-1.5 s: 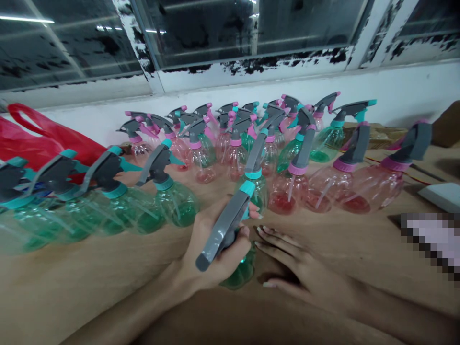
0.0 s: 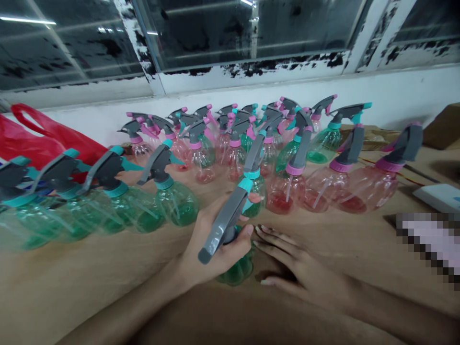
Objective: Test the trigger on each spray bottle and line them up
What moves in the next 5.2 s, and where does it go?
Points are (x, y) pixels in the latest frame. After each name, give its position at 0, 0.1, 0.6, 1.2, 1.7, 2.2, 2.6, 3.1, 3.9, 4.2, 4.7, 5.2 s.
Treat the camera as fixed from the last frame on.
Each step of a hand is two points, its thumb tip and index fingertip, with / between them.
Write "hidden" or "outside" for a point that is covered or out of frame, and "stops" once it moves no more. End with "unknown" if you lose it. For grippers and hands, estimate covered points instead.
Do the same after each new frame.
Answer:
left hand: (248, 229)/(260, 202) (247, 229)/(260, 200) (247, 227)/(261, 199) (248, 225)/(256, 213) (246, 225)/(255, 211) (241, 228)/(247, 222) (243, 220)/(249, 195) (243, 219)/(249, 196) (242, 223)/(248, 213) (241, 227)/(249, 203) (242, 231)/(254, 205) (246, 232)/(250, 199)

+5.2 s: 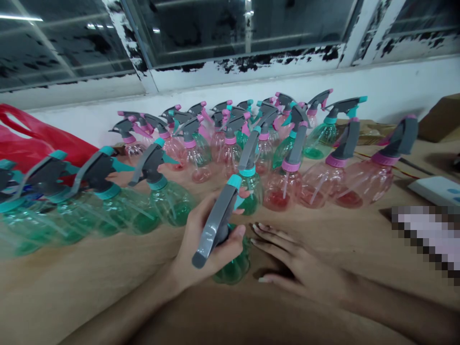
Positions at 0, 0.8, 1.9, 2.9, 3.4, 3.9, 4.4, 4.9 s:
green spray bottle with grey and teal trigger: (225, 241) (225, 245) (226, 243) (227, 243) (227, 243) (227, 249) (223, 241) (205, 212)
left hand: (242, 231)/(245, 198) (236, 228)/(249, 213) (242, 229)/(250, 201) (241, 231)/(248, 204) (241, 231)/(249, 202) (238, 234)/(253, 225) (234, 217)/(232, 212) (223, 200)/(208, 166)

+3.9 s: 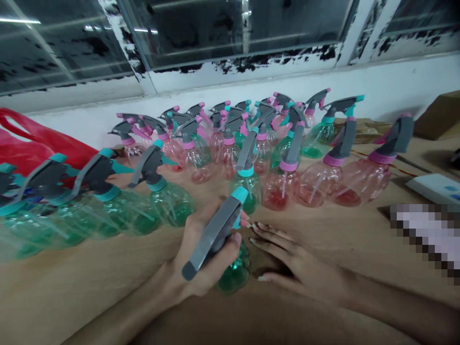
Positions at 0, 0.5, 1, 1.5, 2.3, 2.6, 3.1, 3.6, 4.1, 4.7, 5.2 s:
green spray bottle with grey and teal trigger: (225, 249) (222, 242) (204, 212) (206, 195) (203, 186) stops
green spray bottle with grey and teal trigger: (246, 179) (246, 179) (246, 179) (246, 179) (246, 179) (246, 181) (250, 207) (252, 256) (243, 251) (243, 246) (242, 243)
left hand: (237, 234)/(251, 225) (232, 217)/(230, 213) (221, 201)/(207, 167) (158, 286)/(165, 247) (213, 244)/(216, 226) (254, 199)/(232, 177) (264, 230)/(235, 209) (273, 265)/(245, 214) (259, 235)/(260, 215) (261, 232)/(266, 202) (259, 227)/(264, 202)
right hand: (265, 280)/(252, 241) (255, 282)/(247, 235) (201, 230)/(219, 201) (200, 212)/(217, 183) (235, 244)/(237, 220) (272, 252)/(268, 241) (270, 260)/(279, 219) (254, 303)/(260, 244) (238, 311)/(248, 238) (279, 270)/(271, 228) (282, 261)/(269, 231)

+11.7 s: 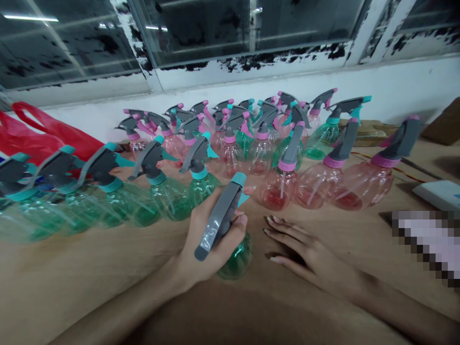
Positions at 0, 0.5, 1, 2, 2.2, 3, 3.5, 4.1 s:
left hand: (243, 217)/(249, 201) (243, 217)/(249, 212) (243, 216)/(250, 196) (245, 209)/(247, 201) (241, 212)/(245, 208) (243, 220)/(244, 204) stops

